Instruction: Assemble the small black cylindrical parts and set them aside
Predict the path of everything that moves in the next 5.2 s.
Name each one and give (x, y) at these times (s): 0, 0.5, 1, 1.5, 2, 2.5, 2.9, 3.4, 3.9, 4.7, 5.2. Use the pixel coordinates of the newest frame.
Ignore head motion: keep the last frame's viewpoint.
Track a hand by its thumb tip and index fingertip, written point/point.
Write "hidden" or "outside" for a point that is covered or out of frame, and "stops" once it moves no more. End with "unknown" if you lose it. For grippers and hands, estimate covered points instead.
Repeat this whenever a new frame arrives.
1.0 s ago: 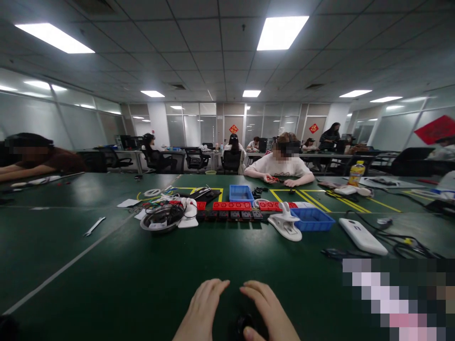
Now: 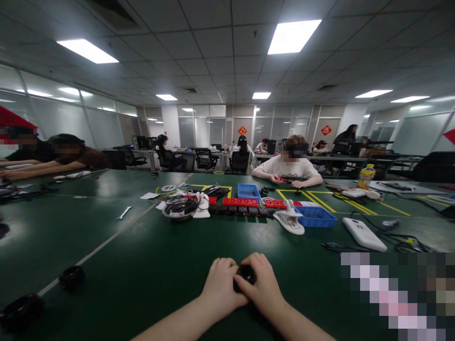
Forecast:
small black cylindrical insert: (246, 275) (244, 274) (248, 283) (248, 281) (245, 287) (249, 286) (250, 284) (250, 288) (246, 283) (247, 284) (244, 289)
black cylindrical ring housing: (241, 281) (240, 290) (242, 294) (243, 293) (239, 294) (243, 298) (242, 296) (239, 296) stops
left hand: (245, 297)/(242, 279) (245, 311)/(249, 282) (252, 321)/(250, 272) (255, 316)/(247, 271) (251, 310)/(248, 290) (253, 324)/(254, 272) (254, 325)/(246, 281) (248, 312)/(248, 290) (251, 323)/(252, 271) (247, 317)/(250, 285) (248, 317)/(253, 279)
right hand: (241, 277)/(243, 271) (247, 284)/(236, 286) (247, 274)/(246, 256) (242, 280)/(246, 270) (253, 292)/(242, 289) (245, 283)/(240, 267) (242, 279)/(248, 270) (242, 287)/(241, 287) (245, 287)/(238, 269) (240, 284)/(240, 278) (245, 286)/(234, 279)

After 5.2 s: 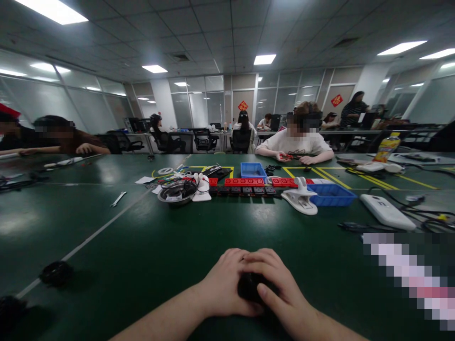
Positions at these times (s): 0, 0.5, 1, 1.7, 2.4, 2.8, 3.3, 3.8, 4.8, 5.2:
small black cylindrical insert: (254, 282) (259, 275) (249, 287) (258, 277) (257, 280) (258, 276) (248, 288) (258, 276) (255, 282) (260, 277)
left hand: (260, 312)/(264, 268) (266, 306)/(254, 273) (257, 312)/(263, 282) (260, 302)/(257, 275) (256, 304)/(260, 267) (261, 302)/(253, 273) (256, 308)/(261, 278) (265, 323)/(257, 256) (257, 310)/(262, 274) (267, 326)/(255, 269)
right hand: (257, 287)/(242, 274) (246, 276)/(255, 272) (267, 302)/(253, 311) (250, 279)/(256, 271) (260, 291)/(246, 272) (249, 280)/(254, 270) (265, 297)/(252, 309) (254, 280)/(254, 251) (259, 301)/(245, 300) (256, 280)/(258, 271)

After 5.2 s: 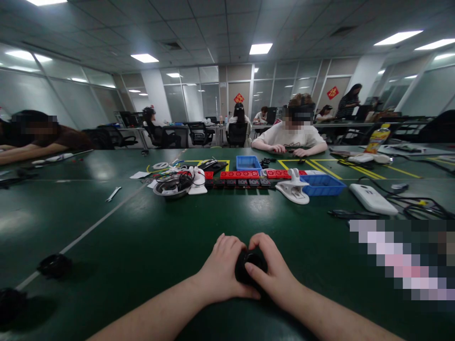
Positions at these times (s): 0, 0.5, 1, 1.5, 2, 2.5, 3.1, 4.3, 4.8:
small black cylindrical insert: (253, 260) (252, 260) (246, 268) (252, 265) (251, 266) (247, 273) (252, 265) (257, 248) (254, 248)
black cylindrical ring housing: (244, 270) (242, 268) (238, 273) (244, 275) (241, 273) (237, 274) (241, 271) (187, 255) (82, 274)
left hand: (258, 302)/(249, 254) (257, 286)/(248, 262) (252, 294)/(255, 260) (261, 300)/(253, 260) (249, 290)/(252, 265) (248, 292)/(255, 266) (254, 294)/(255, 254) (197, 257)/(197, 242) (80, 274)/(89, 258)
right hand: (248, 263)/(250, 255) (249, 263)/(250, 256) (255, 282)/(243, 292) (240, 267)/(248, 259) (244, 267)/(243, 263) (252, 281)/(239, 284) (238, 276)/(242, 246) (254, 250)/(252, 245) (251, 252)/(248, 241)

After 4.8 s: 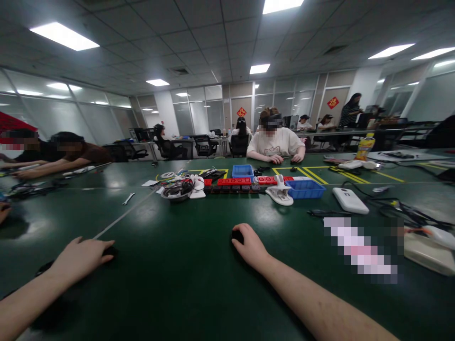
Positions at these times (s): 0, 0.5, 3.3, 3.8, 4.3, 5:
black cylindrical ring housing: (108, 253) (86, 254) (74, 255) (75, 253) (63, 269) (63, 269)
left hand: (107, 252)/(112, 243) (82, 257)/(92, 250) (78, 253)/(79, 242) (89, 255)/(87, 247) unknown

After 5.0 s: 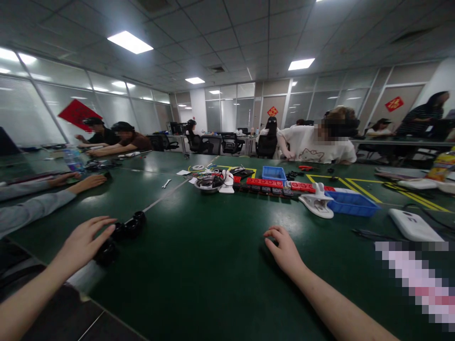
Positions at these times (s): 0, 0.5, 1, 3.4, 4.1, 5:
left hand: (113, 227)/(115, 222) (149, 213)/(150, 213) (142, 222)/(146, 223) unknown
right hand: (267, 239)/(263, 238) (268, 240)/(263, 239) (267, 240)/(263, 240) (267, 240)/(264, 239) (267, 230)/(266, 222) (273, 244)/(266, 245)

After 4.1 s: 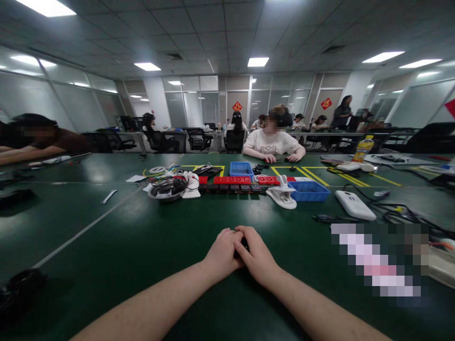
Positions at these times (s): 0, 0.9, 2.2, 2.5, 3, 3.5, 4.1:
small black cylindrical insert: (243, 242) (235, 255) (230, 266) (233, 262) (236, 259) (227, 268) (236, 260)
black cylindrical ring housing: (237, 252) (230, 257) (224, 267) (226, 270) (228, 268) (221, 272) (228, 270)
left hand: (246, 257)/(249, 241) (239, 271)/(241, 257) (232, 283)/(235, 268) (240, 291)/(241, 250) (242, 285)/(233, 258) (233, 288)/(234, 268) (244, 297)/(232, 256)
right hand: (235, 242)/(234, 230) (242, 259)/(234, 264) (238, 274)/(225, 273) (231, 264)/(225, 253) (225, 264)/(231, 257) (235, 281)/(223, 289) (222, 271)/(229, 253)

